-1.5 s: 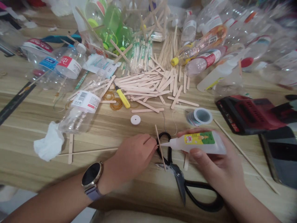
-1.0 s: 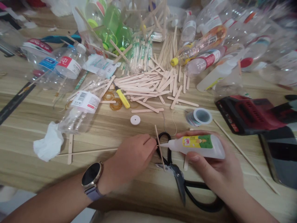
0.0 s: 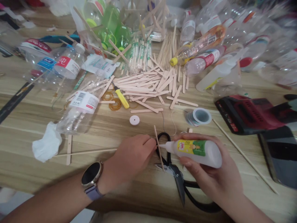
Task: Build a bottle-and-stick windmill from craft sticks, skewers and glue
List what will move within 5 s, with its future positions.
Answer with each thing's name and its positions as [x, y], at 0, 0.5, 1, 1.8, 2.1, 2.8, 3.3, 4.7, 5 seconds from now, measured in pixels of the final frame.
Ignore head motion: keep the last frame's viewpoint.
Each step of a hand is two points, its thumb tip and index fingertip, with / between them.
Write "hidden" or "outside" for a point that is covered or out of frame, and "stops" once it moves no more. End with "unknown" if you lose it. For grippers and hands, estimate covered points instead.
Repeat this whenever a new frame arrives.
glue bottle with yellow-green label: [194, 150] [193, 153] [192, 157] [200, 143] [202, 145] [195, 153] [207, 156] [193, 156] [193, 155]
right hand: [177, 156]/[183, 139] [176, 161]/[181, 141] [175, 163]/[181, 145] [185, 147]/[191, 135] [187, 150]/[193, 136] [180, 161]/[184, 141] [184, 161]/[189, 141] [176, 159]/[181, 143] [175, 159]/[180, 142]

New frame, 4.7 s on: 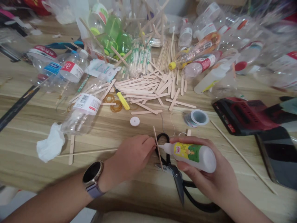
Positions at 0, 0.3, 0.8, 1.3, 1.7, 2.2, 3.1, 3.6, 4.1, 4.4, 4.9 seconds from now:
glue bottle with yellow-green label: [190, 154] [190, 154] [190, 153] [190, 153] [190, 153] [189, 156] [188, 156] [221, 159] [221, 159] [204, 154] [192, 153]
right hand: [174, 158]/[179, 143] [173, 157]/[178, 142] [173, 157]/[178, 142] [176, 157]/[178, 142] [175, 157]/[177, 141] [178, 160]/[181, 144] [174, 159]/[175, 142] [200, 161]/[202, 140] [203, 161]/[202, 140] [187, 158]/[188, 142] [177, 157]/[180, 142]

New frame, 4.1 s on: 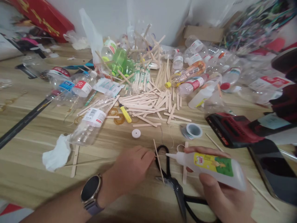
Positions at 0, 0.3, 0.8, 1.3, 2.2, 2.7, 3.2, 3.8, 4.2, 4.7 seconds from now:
glue bottle with yellow-green label: [212, 167] [198, 164] [188, 163] [186, 163] [194, 164] [186, 165] [188, 162] [191, 163] [193, 165] [193, 163]
right hand: [197, 170]/[196, 151] [184, 168]/[184, 153] [175, 167]/[177, 153] [175, 168]/[176, 153] [176, 170]/[175, 152] [173, 172]/[173, 154] [176, 168]/[174, 151] [178, 171]/[176, 152] [176, 171]/[174, 152] [179, 170]/[177, 151]

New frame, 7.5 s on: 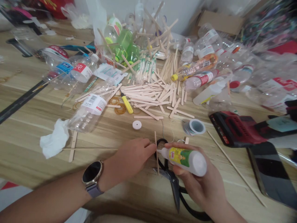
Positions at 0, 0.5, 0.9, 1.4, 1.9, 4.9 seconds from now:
glue bottle with yellow-green label: [183, 159] [191, 155] [209, 162] [232, 178] [223, 181] [220, 188]
wooden skewer with craft-stick blade: [157, 151] [157, 151] [158, 150] [162, 151] [162, 151] [165, 160]
left hand: [147, 151]/[150, 155] [148, 150]/[150, 154] [150, 148]/[151, 151] [157, 153]/[155, 152] [159, 156]/[157, 154] [160, 161]/[160, 158]
right hand: [169, 163]/[171, 147] [179, 161]/[180, 144] [194, 166]/[194, 146] [221, 191]/[208, 155] [207, 185]/[201, 158] [197, 186]/[190, 161]

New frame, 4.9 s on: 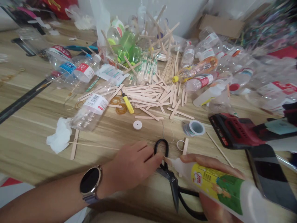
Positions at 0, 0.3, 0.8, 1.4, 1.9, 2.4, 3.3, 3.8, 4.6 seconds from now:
glue bottle with yellow-green label: [218, 187] [214, 176] [215, 174] [214, 173] [213, 168] [227, 172] [216, 177] [211, 176] [188, 163]
wooden skewer with craft-stick blade: [165, 159] [165, 158] [165, 158] [164, 158] [164, 157] [162, 155] [162, 159] [161, 158] [157, 153]
left hand: [160, 160]/[160, 157] [157, 158]/[159, 156] [158, 159]/[159, 156] [157, 158]/[158, 157] [157, 157]/[159, 156] [157, 156]/[158, 155] [159, 156]/[156, 157] [158, 155]/[154, 157] [149, 152]/[151, 154]
right hand: [196, 185]/[189, 160] [193, 175]/[194, 157] [198, 175]/[196, 157] [196, 175]/[195, 156] [200, 178]/[201, 147] [215, 177]/[210, 154] [199, 185]/[202, 159] [193, 182]/[196, 158] [174, 167]/[179, 150]

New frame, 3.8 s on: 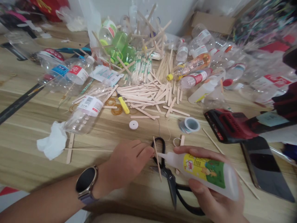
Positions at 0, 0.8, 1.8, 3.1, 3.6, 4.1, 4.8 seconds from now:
glue bottle with yellow-green label: [203, 171] [183, 160] [202, 167] [206, 170] [205, 170] [205, 172] [204, 173]
wooden skewer with craft-stick blade: [157, 157] [154, 152] [156, 152] [158, 152] [158, 151] stops
left hand: [153, 153]/[151, 156] [146, 151]/[148, 154] [152, 151]/[151, 152] [155, 156]/[154, 155] stops
right hand: [186, 178]/[189, 155] [169, 164]/[173, 148] [187, 173]/[192, 152] [191, 174]/[193, 153] [186, 177]/[187, 152] [187, 180]/[192, 155] [193, 191]/[195, 157]

